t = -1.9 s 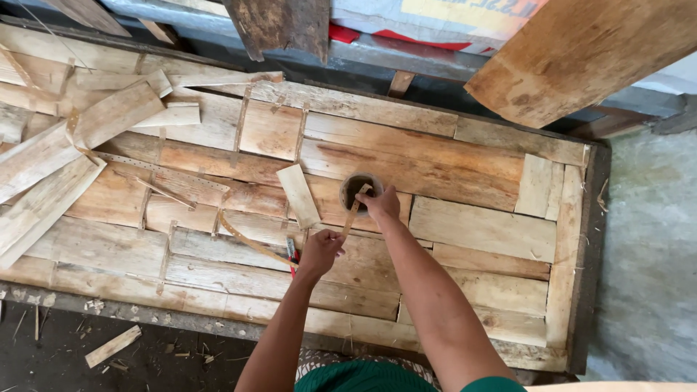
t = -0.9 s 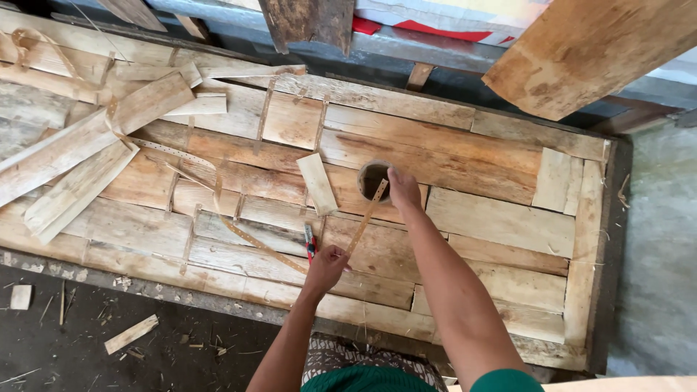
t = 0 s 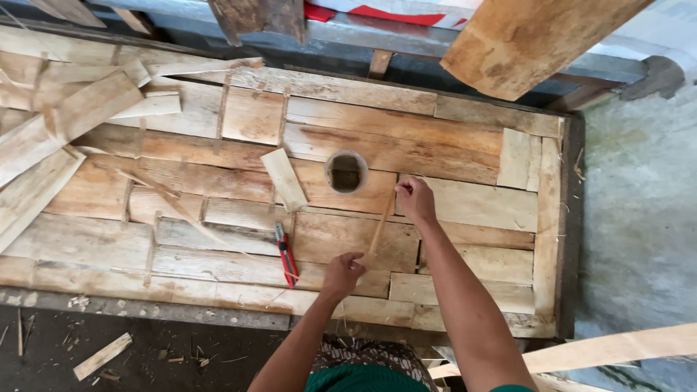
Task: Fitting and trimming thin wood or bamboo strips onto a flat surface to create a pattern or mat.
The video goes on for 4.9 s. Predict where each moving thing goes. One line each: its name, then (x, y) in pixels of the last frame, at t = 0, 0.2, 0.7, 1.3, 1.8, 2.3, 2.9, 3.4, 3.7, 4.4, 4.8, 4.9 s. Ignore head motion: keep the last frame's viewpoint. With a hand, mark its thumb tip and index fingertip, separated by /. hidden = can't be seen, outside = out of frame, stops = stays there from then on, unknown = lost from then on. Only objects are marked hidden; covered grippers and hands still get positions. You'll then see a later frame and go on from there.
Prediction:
long perforated brown paper tape strip: (377, 237) (390, 239) (395, 230) (394, 223) (395, 222) (394, 217) (394, 235) (394, 229) stops
left hand: (365, 265)/(363, 258) (382, 266)/(378, 261) (388, 257)/(384, 255) (393, 247)/(389, 247) (393, 246)/(388, 244) (391, 243)/(388, 241) (384, 212)/(389, 194) (387, 198)/(388, 173) stops
right hand: (397, 187)/(401, 187) (408, 187)/(412, 187) (403, 177)/(408, 176) (397, 166)/(402, 167) (398, 165)/(403, 167) (397, 166)/(403, 166) (399, 169)/(407, 164) (400, 168)/(409, 163) (402, 164)/(408, 164) (394, 163)/(408, 167) (398, 166)/(408, 168) (400, 165)/(409, 168)

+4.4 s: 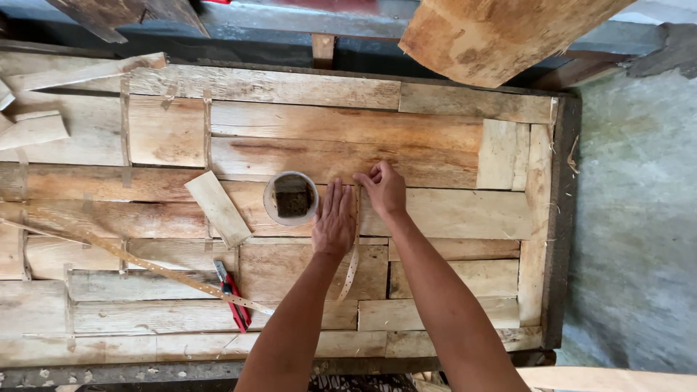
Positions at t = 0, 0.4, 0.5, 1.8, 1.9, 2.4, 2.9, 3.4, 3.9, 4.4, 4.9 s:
right hand: (354, 174)/(371, 178) (359, 177)/(371, 179) (361, 177)/(372, 179) (361, 186)/(374, 181) (361, 186)/(374, 181) (356, 196)/(372, 181) (357, 196)/(371, 183) (359, 194)/(371, 183) (358, 202)/(375, 202) (358, 194)/(377, 200) (361, 193)/(377, 198)

